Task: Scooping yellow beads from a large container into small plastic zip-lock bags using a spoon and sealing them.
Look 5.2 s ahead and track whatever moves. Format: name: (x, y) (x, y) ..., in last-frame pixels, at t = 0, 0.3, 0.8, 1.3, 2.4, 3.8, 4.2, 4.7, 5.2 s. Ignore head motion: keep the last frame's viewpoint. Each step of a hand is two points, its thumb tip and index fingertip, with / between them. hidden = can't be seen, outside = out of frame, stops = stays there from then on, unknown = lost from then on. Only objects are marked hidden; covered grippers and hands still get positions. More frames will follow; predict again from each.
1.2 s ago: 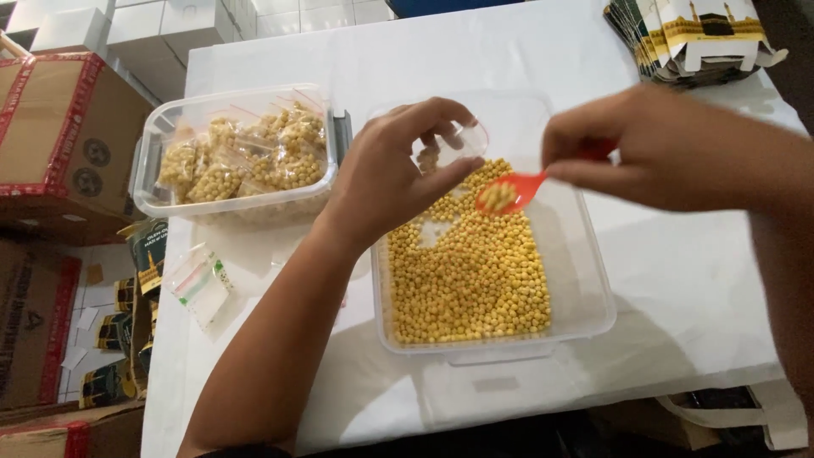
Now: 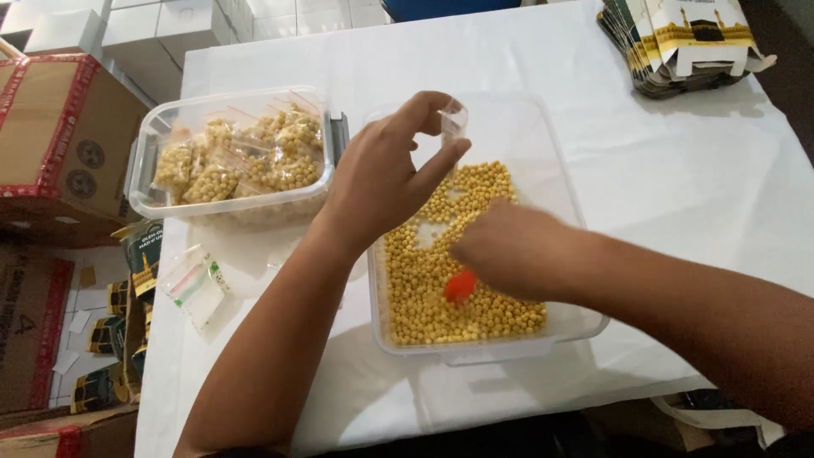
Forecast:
orange plastic spoon: (466, 277) (448, 305) (539, 166) (539, 132) (537, 136) (482, 245) (452, 272) stops
small clear zip-lock bag: (452, 131) (445, 126) (444, 152) (450, 160) (450, 160) (450, 150) (441, 145) (455, 140) (461, 145)
left hand: (463, 143)/(451, 115) (463, 137)/(442, 110) (473, 162)/(465, 131) (482, 172)/(471, 138) (481, 177)/(466, 143) (466, 161)/(444, 143) (464, 157)/(434, 135) (449, 121)/(446, 133) (450, 128)/(438, 140)
right hand: (488, 258)/(480, 269) (469, 289)/(488, 290) (556, 161)/(568, 177) (561, 130)/(560, 133) (559, 130)/(565, 139) (514, 232)/(510, 248) (464, 161)/(489, 158) (471, 114)/(476, 121) (449, 128)/(461, 130)

